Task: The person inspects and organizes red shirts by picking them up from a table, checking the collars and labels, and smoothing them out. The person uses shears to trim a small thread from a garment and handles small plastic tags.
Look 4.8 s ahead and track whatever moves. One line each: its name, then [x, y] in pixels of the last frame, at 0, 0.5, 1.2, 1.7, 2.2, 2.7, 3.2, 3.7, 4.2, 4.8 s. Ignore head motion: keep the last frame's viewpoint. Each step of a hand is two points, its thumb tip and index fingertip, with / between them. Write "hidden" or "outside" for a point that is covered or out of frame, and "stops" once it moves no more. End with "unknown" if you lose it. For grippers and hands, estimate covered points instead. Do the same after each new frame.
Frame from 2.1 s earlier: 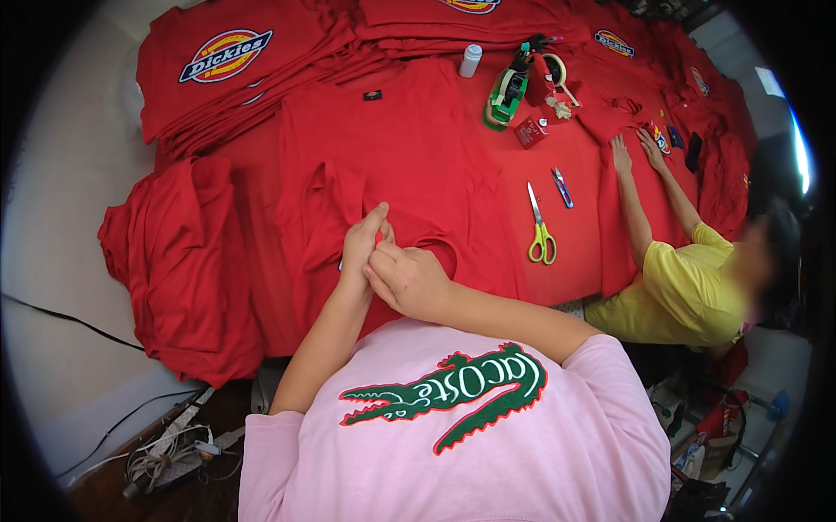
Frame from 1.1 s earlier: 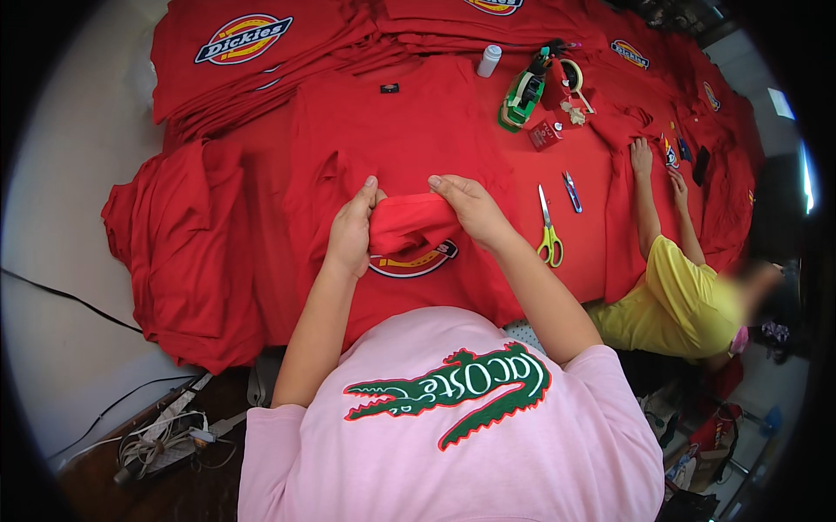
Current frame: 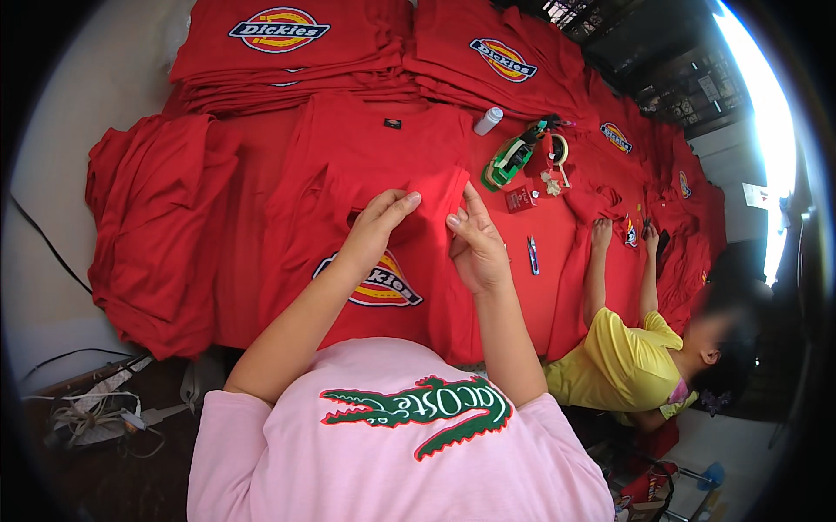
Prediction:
red Dickies tank top: [385, 268] [388, 270] [398, 280] [396, 283] [373, 276] [374, 260] [373, 268] [372, 269] [380, 269] [370, 284]
left hand: [413, 191]/[421, 201] [399, 188]/[407, 184] [415, 210]/[426, 197] [422, 232]/[432, 208] [346, 180]/[332, 184] [284, 120]/[306, 127] [282, 137]/[303, 145] [292, 137]/[305, 144] [254, 101]/[307, 116] [277, 270]/[269, 253]
right hand: [450, 216]/[450, 179] [442, 220]/[450, 188] [434, 227]/[433, 215] [467, 205]/[440, 211] [482, 184]/[449, 182] [484, 145]/[460, 148] [468, 156]/[447, 164] [466, 156]/[446, 163] [503, 152]/[484, 153] [442, 299]/[455, 300]

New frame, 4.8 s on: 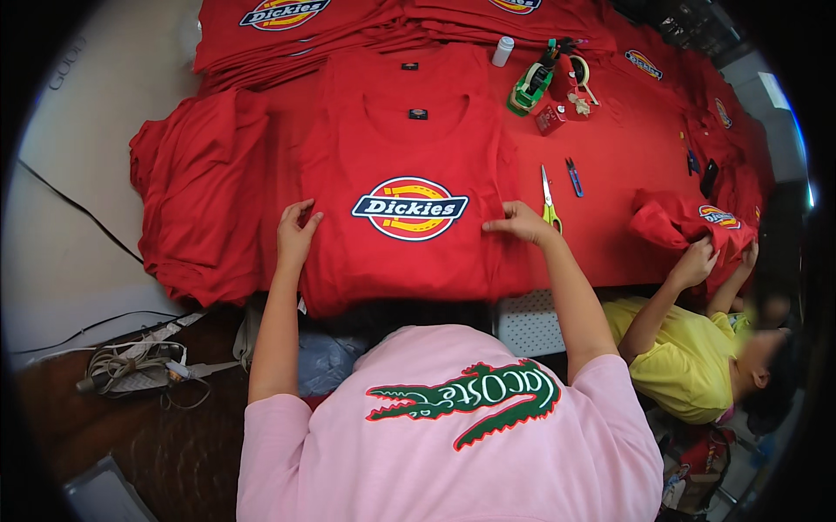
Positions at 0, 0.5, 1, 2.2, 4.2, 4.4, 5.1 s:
red Dickies tank top: [410, 215] [416, 219] [450, 202] [656, 230] outside outside [292, 23]
left hand: [318, 213]/[310, 199] [321, 228]/[314, 215] [185, 212]/[166, 197] [388, 244]/[400, 239] unknown
right hand: [485, 225]/[499, 227] [525, 237]/[538, 231] [742, 200]/[726, 186] [742, 151]/[738, 92] unknown

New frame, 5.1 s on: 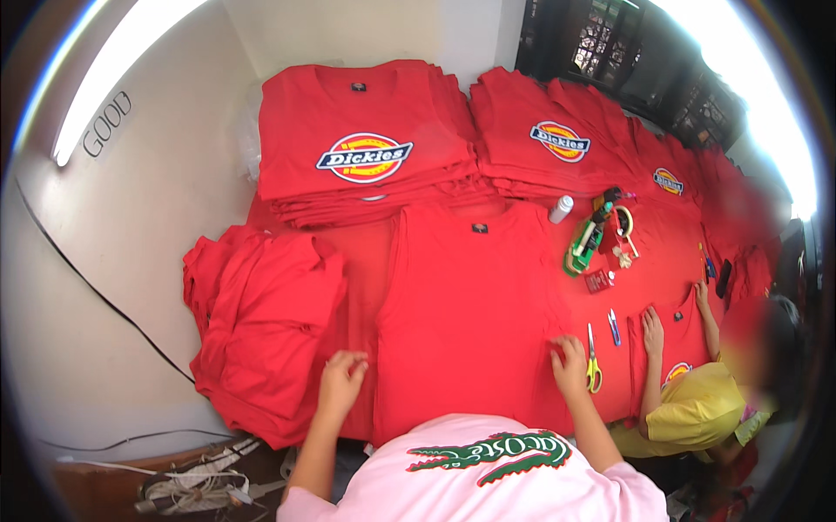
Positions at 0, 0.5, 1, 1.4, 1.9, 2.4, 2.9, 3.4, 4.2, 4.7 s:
red tank top, inside out: [470, 320] [470, 320] [455, 338] [494, 399] [475, 380] [476, 378] [479, 374] [484, 377] [478, 402] [474, 403]
blue thread snips: [614, 328] [614, 328] [614, 328] [614, 328] [614, 328] [607, 337] [585, 306] [620, 317] [573, 420] [577, 412]
left hand: [364, 366]/[363, 359] [385, 413]/[377, 418] [383, 413]/[372, 416] [369, 480]/[360, 484] [388, 426]/[383, 425] [410, 328]/[406, 320] [406, 280]/[423, 285] [384, 296]/[415, 297] [391, 444]/[394, 433] [407, 453]/[398, 440]
right hand: [553, 353]/[554, 341] [567, 390]/[575, 390] [520, 393]/[532, 392] [590, 458]/[592, 457] [606, 349]/[612, 341] [604, 337]/[601, 332] [564, 306]/[570, 308] [597, 310]/[598, 311] [567, 416]/[561, 411] [560, 412]/[563, 408]

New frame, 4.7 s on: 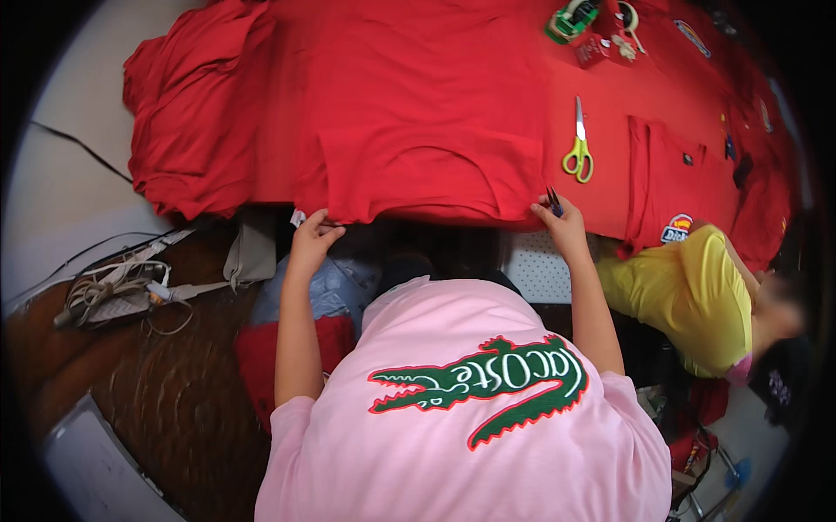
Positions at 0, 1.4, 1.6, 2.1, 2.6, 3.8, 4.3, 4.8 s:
red tank top, inside out: [428, 176] [414, 150] [414, 156] [433, 169] [436, 172] [433, 179] [434, 145] [451, 99]
blue thread snips: [555, 204] [468, 55] [457, 45] [570, 123] hidden [548, 215] [649, 157] [579, 85]
left hand: [341, 229]/[334, 214] [353, 209]/[342, 211] [311, 189]/[322, 199] [309, 182]/[321, 180] [503, 159]/[517, 141] [336, 179]/[321, 171] [244, 143]/[249, 134] [344, 73]/[347, 65]
right hand: [535, 206]/[540, 204] [456, 65]/[445, 59] [445, 58]/[436, 55] [555, 127]/[547, 119] [541, 220]/[552, 214] [526, 215]/[532, 206] [627, 144]/[630, 140] [559, 80]/[558, 66]

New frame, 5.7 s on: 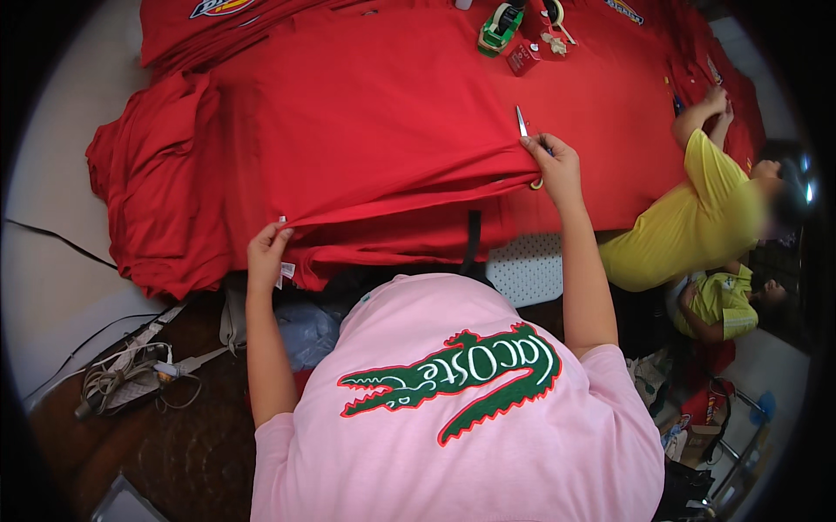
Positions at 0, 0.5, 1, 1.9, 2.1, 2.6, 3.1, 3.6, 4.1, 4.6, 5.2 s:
red tank top, inside out: [392, 137] [376, 115] [358, 113] [378, 88] [367, 63] [364, 58] stops
blue thread snips: [547, 149] [525, 152] [513, 148] [484, 141] stops
yellow-handled scissors: [528, 144] [528, 144] [528, 144] [528, 154] [527, 150] [526, 129] [506, 85] [437, 153] [440, 160] [436, 159] [433, 158]
left hand: [289, 228]/[292, 226] [252, 187]/[249, 178] [266, 166]/[268, 158] [346, 206]/[349, 177] [392, 165]/[391, 120] [403, 136]/[392, 92] [403, 138]/[389, 98] [402, 135]/[391, 91] [400, 138]/[381, 80] [399, 144]/[378, 83] [404, 141]/[386, 87]
right hand: [525, 142]/[527, 143] [514, 153]/[519, 146] [463, 136]/[465, 120] [534, 182]/[543, 180] [534, 170]/[543, 166] [532, 156]/[551, 140] [510, 118]/[528, 101] [449, 183]/[446, 174] [453, 196]/[470, 177] [447, 194]/[463, 181] [444, 194]/[460, 180]

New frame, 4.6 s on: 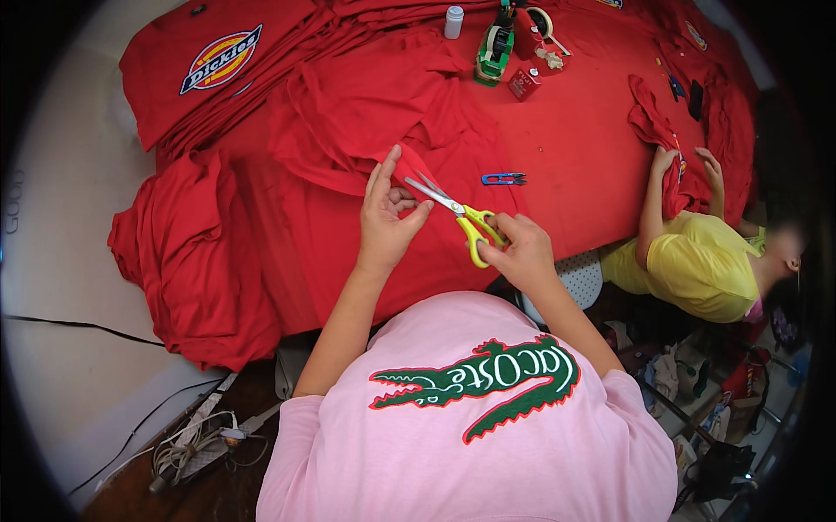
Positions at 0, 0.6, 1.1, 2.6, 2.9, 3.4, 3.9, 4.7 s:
yellow-handled scissors: [462, 211] [460, 210] [458, 212] [447, 196] [440, 185] [436, 184] stops
left hand: [426, 206]/[394, 148] [431, 202]/[402, 150] [418, 190]/[393, 148] [409, 174]/[383, 138] [411, 177]/[385, 138] [405, 170]/[378, 133] [401, 167]/[375, 135] [400, 165]/[374, 124]
right hand: [479, 245]/[491, 229] [477, 245]/[489, 227] [472, 245]/[485, 237] [456, 225]/[470, 220] [451, 214]/[467, 208] [445, 213]/[462, 204] [443, 210]/[459, 210] [443, 208]/[460, 197]

